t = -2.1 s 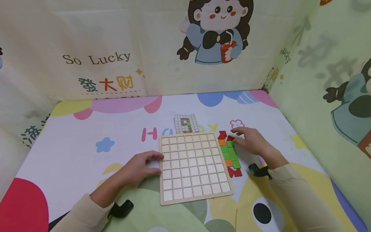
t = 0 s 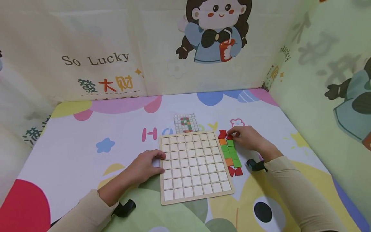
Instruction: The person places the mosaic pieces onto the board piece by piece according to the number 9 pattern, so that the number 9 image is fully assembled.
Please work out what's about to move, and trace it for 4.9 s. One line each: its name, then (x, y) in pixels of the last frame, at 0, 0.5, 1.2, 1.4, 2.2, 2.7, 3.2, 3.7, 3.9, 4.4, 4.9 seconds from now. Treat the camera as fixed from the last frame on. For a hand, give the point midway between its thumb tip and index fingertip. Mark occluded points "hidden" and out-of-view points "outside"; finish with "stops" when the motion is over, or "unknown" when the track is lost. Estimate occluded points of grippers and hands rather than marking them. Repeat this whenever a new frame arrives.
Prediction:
red quarter-circle mosaic piece: (230, 137) (231, 137) (232, 136) (232, 136) (233, 132) (233, 132) stops

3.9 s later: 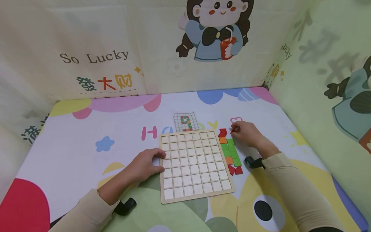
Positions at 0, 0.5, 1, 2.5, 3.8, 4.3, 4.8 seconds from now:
red quarter-circle mosaic piece: (234, 130) (233, 130) (234, 128) (210, 131) (199, 138) (198, 140) (198, 141)
right hand: (232, 132) (232, 132) (231, 130) (207, 132) (195, 141) stops

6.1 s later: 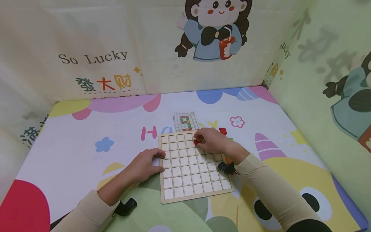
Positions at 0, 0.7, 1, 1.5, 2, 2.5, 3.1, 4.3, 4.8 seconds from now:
right hand: (195, 142) (203, 139) (209, 139) (217, 141) (225, 142) (231, 140) stops

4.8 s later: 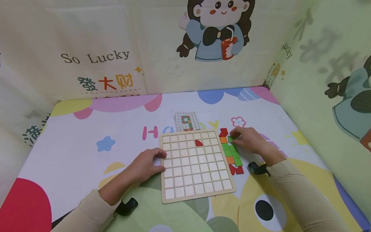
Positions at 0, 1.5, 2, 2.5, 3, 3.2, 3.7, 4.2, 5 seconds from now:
green square mosaic piece: (231, 139) (222, 136) (214, 135) (207, 136) (202, 138) (200, 140) (196, 142) (194, 143) (191, 143)
right hand: (232, 139) (222, 136) (215, 136) (207, 136) (201, 138) (199, 139) (194, 142) (191, 144) (189, 145)

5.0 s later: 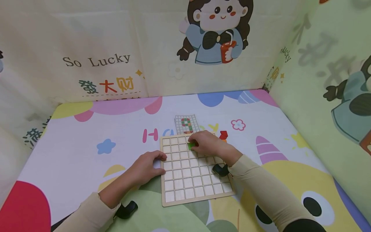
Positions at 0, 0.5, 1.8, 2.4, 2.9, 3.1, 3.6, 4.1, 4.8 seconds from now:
right hand: (189, 148) (189, 147) (189, 148) (191, 146) (203, 139) (209, 138) (222, 132) (224, 132) (226, 133)

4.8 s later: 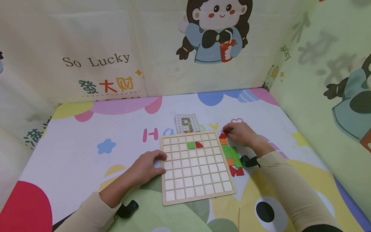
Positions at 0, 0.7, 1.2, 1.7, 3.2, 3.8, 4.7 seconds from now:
red quarter-circle mosaic piece: (226, 131) (228, 131) (229, 131) (229, 131) (222, 131) (216, 132) (207, 137)
right hand: (226, 132) (226, 132) (228, 132) (228, 132) (223, 131) (216, 132) (206, 138)

